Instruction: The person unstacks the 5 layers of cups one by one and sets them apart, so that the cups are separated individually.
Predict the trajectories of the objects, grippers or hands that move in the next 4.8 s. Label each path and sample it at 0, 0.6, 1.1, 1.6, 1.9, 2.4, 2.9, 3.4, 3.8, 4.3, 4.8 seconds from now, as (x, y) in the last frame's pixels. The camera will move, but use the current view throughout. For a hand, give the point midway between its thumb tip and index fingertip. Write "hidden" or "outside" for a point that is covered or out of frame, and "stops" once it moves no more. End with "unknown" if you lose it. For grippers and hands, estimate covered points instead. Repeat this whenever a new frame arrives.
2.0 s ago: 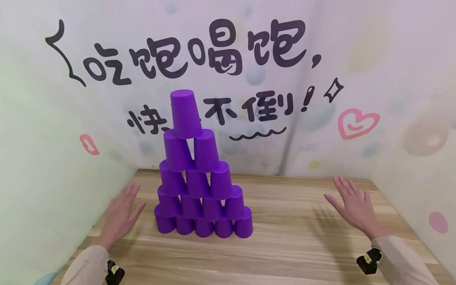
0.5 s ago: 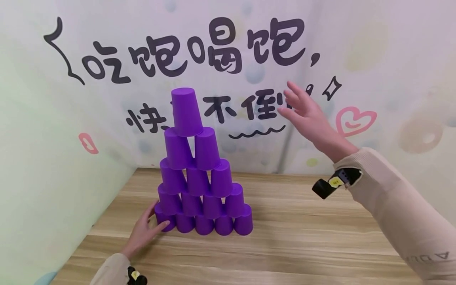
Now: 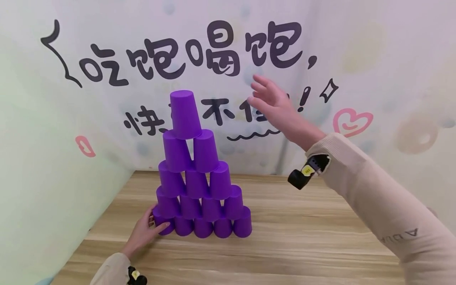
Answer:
purple cup: (185, 115) (185, 115) (185, 115) (185, 115) (190, 103) (227, 92) (278, 119) (293, 158) (291, 184) (288, 193) (287, 192)
right hand: (249, 87) (203, 91) (184, 99) (180, 107) (186, 95) (225, 84) (274, 112) (292, 152) (291, 178) (287, 188) (286, 188)

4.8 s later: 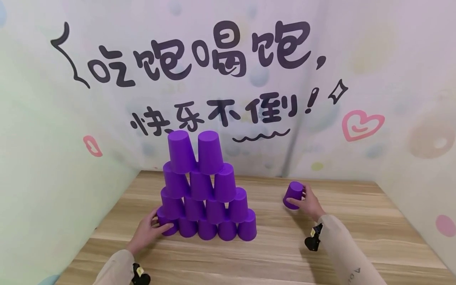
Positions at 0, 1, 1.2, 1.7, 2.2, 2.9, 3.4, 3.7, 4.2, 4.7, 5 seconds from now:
purple cup: (210, 153) (210, 153) (210, 153) (210, 153) (209, 152) (229, 135) (285, 146) (314, 160) (318, 189) (312, 197) (311, 196)
right hand: (292, 191) (273, 134) (250, 131) (209, 135) (203, 142) (226, 126) (282, 138) (313, 151) (318, 181) (311, 191) (310, 191)

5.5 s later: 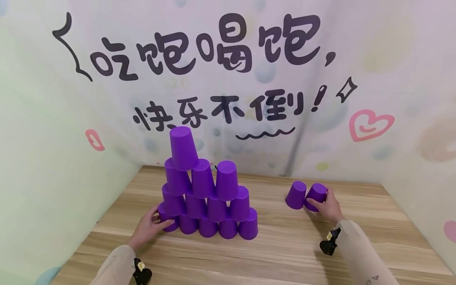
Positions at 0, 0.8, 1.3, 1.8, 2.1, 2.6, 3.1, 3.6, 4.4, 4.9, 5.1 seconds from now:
purple cup: (184, 148) (184, 148) (184, 148) (184, 148) (184, 148) (184, 149) (189, 140) (234, 109) (340, 137) (352, 183) (347, 193)
right hand: (314, 192) (308, 141) (247, 127) (198, 123) (181, 131) (177, 145) (183, 136) (231, 105) (337, 131) (350, 178) (344, 188)

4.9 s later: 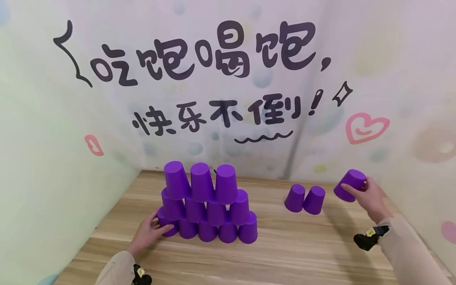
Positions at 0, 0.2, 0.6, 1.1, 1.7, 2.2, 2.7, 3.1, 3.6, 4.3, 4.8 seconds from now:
purple cup: (350, 185) (345, 195) (335, 204) stops
purple cup: (227, 184) (227, 184) (227, 184) (227, 184) (227, 184) (227, 184) (227, 184) (227, 184) (226, 184) (227, 182) (250, 164)
right hand: (348, 180) (342, 190) (334, 200) (333, 199) (331, 200) (351, 165) (313, 134) (254, 154) (224, 178) (225, 180) (249, 161)

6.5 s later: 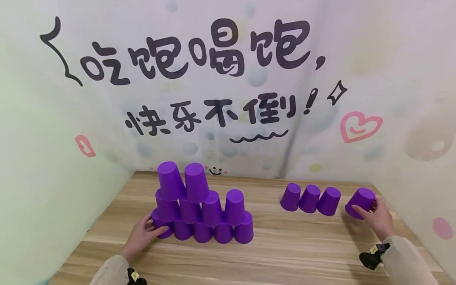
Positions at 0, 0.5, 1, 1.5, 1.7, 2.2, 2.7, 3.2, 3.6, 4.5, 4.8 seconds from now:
purple cup: (360, 203) (351, 207) (349, 204) (349, 203) (349, 203) (348, 207) stops
purple cup: (197, 183) (197, 183) (197, 183) (197, 183) (197, 183) (197, 183) (197, 183) (197, 183) (197, 183) (201, 178) (224, 165)
right hand: (359, 201) (354, 206) (350, 203) (348, 203) (349, 201) (372, 169) (321, 138) (242, 145) (203, 166) (200, 176) (223, 163)

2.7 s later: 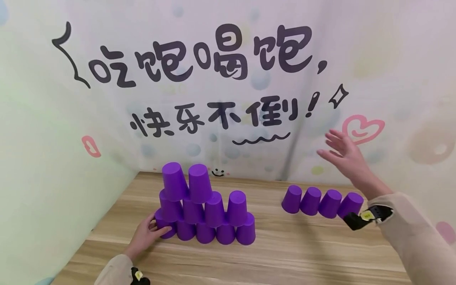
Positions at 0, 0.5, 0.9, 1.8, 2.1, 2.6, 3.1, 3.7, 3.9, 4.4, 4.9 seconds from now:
purple cup: (200, 184) (200, 184) (200, 184) (204, 178) (227, 166) (291, 159) (357, 176) (369, 219) (365, 226) (363, 224) (362, 223)
right hand: (322, 140) (245, 147) (207, 167) (203, 176) (226, 164) (291, 157) (356, 175) (370, 216) (368, 222) stops

